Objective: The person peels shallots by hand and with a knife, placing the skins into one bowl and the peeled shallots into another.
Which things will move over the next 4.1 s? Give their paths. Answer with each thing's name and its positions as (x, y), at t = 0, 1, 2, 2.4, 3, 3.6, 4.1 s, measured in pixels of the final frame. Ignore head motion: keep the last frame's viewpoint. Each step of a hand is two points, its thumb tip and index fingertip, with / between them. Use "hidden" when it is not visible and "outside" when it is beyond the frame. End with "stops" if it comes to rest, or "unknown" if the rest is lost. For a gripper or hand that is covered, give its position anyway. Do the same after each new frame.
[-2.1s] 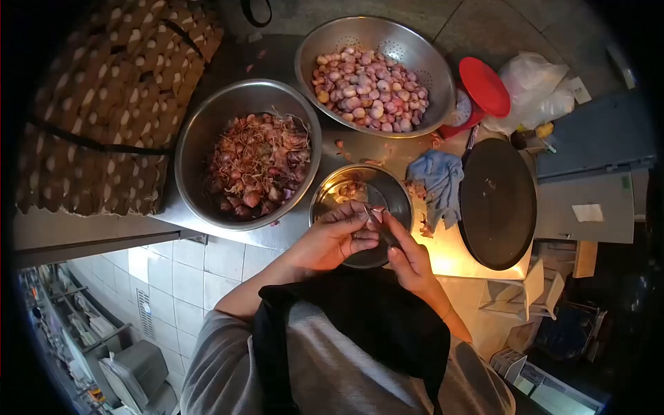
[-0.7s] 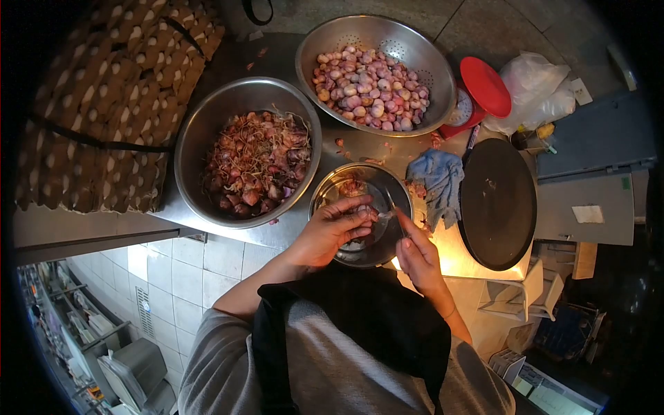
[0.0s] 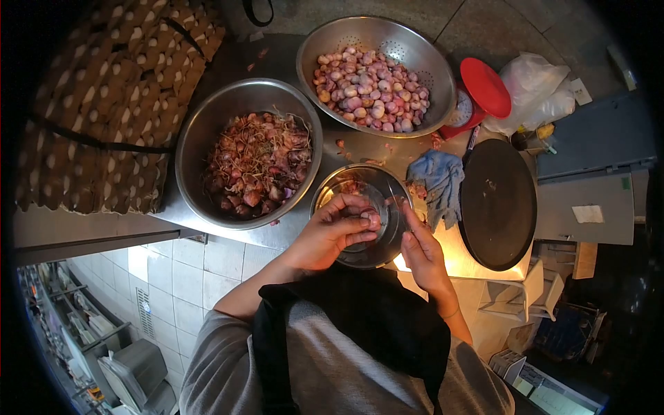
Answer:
small kitchen knife: (397, 204) (384, 209) (368, 223) (377, 216) (366, 225) (381, 215) (400, 203)
purple shallot: (371, 219) (371, 219) (358, 215) (365, 219) (356, 219) (366, 216) (368, 214)
left hand: (363, 221)/(367, 203) (363, 224)/(363, 200) (367, 232)/(350, 196) (369, 237)/(352, 198) (367, 234)/(347, 195) (368, 233)/(348, 196) (366, 224)/(356, 195)
right hand: (405, 236)/(403, 208) (393, 241)/(387, 221) (384, 248)/(380, 218) (391, 247)/(385, 221) (384, 249)/(377, 223) (394, 247)/(386, 220) (406, 229)/(402, 202)

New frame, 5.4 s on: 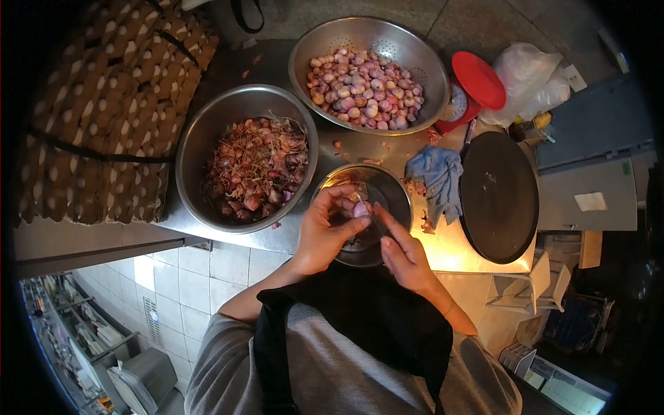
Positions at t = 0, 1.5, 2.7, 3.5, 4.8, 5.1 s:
small kitchen knife: (373, 211) (397, 198) (386, 196) (382, 196) (400, 201) (400, 201)
left hand: (366, 220)/(356, 195) (357, 210)/(361, 192) (253, 146)/(255, 140) (252, 136)/(254, 116) (363, 201)/(368, 186) (364, 204)/(376, 187)
right hand: (384, 240)/(380, 213) (402, 224)/(395, 200) (395, 224)/(387, 202) (393, 225)/(385, 205) (406, 231)/(400, 202) (407, 232)/(402, 203)

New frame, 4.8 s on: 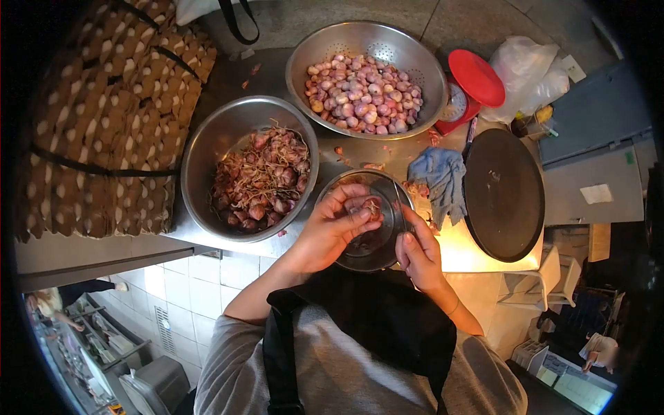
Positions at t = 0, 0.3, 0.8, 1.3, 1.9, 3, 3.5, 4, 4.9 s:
small kitchen knife: (400, 205) (400, 206) (380, 227) (376, 219) (392, 195) (392, 204) (383, 204) (386, 205) (403, 195)
left hand: (363, 208)/(368, 193) (364, 211)/(376, 193) (356, 213)/(355, 194) (367, 221)/(362, 207) (376, 218)/(378, 198) (360, 207)/(364, 196) (369, 220)/(357, 197) (368, 218)/(359, 199) (365, 212)/(368, 201)
right hand: (407, 235)/(400, 207) (408, 236)/(403, 207) (394, 255)/(392, 223) (388, 247)/(387, 216) (408, 221)/(400, 213) (401, 230)/(395, 200) (392, 233)/(385, 207) (398, 230)/(387, 208) (413, 222)/(402, 202)

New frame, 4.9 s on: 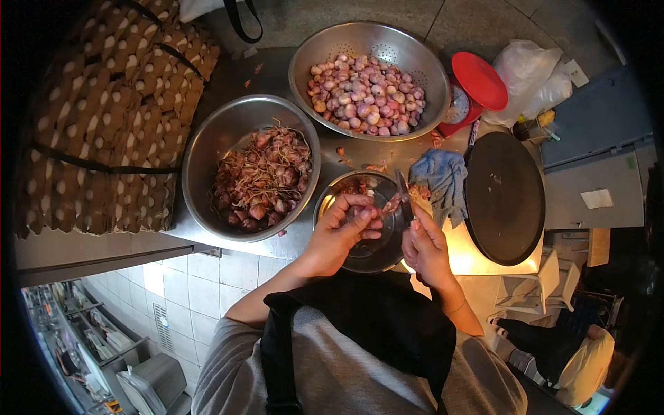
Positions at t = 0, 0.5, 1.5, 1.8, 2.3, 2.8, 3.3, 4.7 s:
small kitchen knife: (405, 197) (398, 207) (377, 226) (375, 222) (394, 202) (382, 207) (401, 197) (392, 207)
purple shallot: hidden hidden (363, 210) (366, 214) (380, 214) (371, 215) (376, 218) (376, 223)
left hand: (366, 214)/(370, 203) (263, 174)/(255, 170) (361, 223)/(356, 200) (369, 227)/(363, 208) (370, 219)/(373, 201) (378, 226)/(371, 205) (370, 221)/(371, 207) (369, 227)/(373, 215)
right hand: (414, 225)/(404, 204) (407, 234)/(400, 207) (388, 252)/(382, 222) (386, 249)/(381, 219) (406, 228)/(395, 214) (395, 236)/(387, 221) (410, 227)/(405, 199) (402, 233)/(398, 208)

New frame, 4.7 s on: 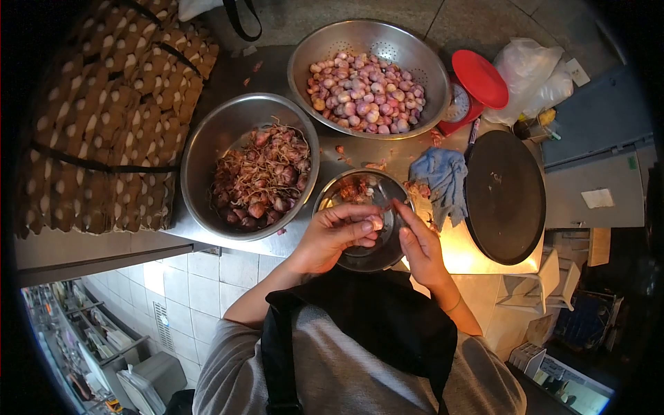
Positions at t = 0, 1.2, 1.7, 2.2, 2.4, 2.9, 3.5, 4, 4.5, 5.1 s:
small kitchen knife: (391, 205) (376, 211) (390, 202) (390, 205) (370, 224) (372, 214) (389, 203) (371, 212) (384, 205) (373, 207)
purple shallot: (375, 222) (368, 214) (371, 214) (365, 213) (364, 215) (367, 218) (364, 208) (365, 215) stops
left hand: (368, 226)/(372, 214) (362, 217)/(361, 209) (363, 219)/(364, 203) (363, 224)/(358, 205) (365, 227)/(358, 206) (369, 229)/(361, 210) (355, 213)/(361, 194) (358, 216)/(359, 201) (358, 218)/(363, 200) (361, 222)/(361, 201)
right hand: (401, 232)/(397, 206) (392, 240)/(384, 215) (404, 227)/(393, 206) (403, 235)/(397, 207) (385, 249)/(380, 218) (390, 242)/(382, 218) (399, 236)/(392, 213) (389, 240)/(384, 212) (395, 233)/(389, 208) (389, 238)/(383, 214)

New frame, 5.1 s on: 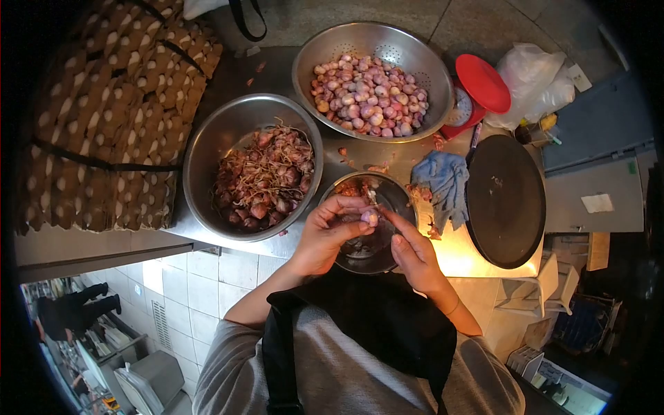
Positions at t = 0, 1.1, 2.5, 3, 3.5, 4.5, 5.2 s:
small kitchen knife: (377, 210) (402, 202) (392, 212) (386, 220) (378, 223) (389, 202) (400, 194)
purple shallot: hidden hidden (370, 209) (371, 208) (367, 207) (378, 223) (375, 214)
left hand: (365, 225)/(365, 204) (339, 100)/(341, 73) (368, 218)/(374, 201) (370, 216)/(370, 195) (366, 225)/(359, 201) (380, 239)/(374, 217) (373, 222)/(376, 201)
right hand: (392, 241)/(386, 217) (405, 236)/(403, 206) (401, 241)/(393, 211) (396, 249)/(394, 216) (391, 251)/(392, 218) (403, 229)/(395, 221) (414, 220)/(403, 213)

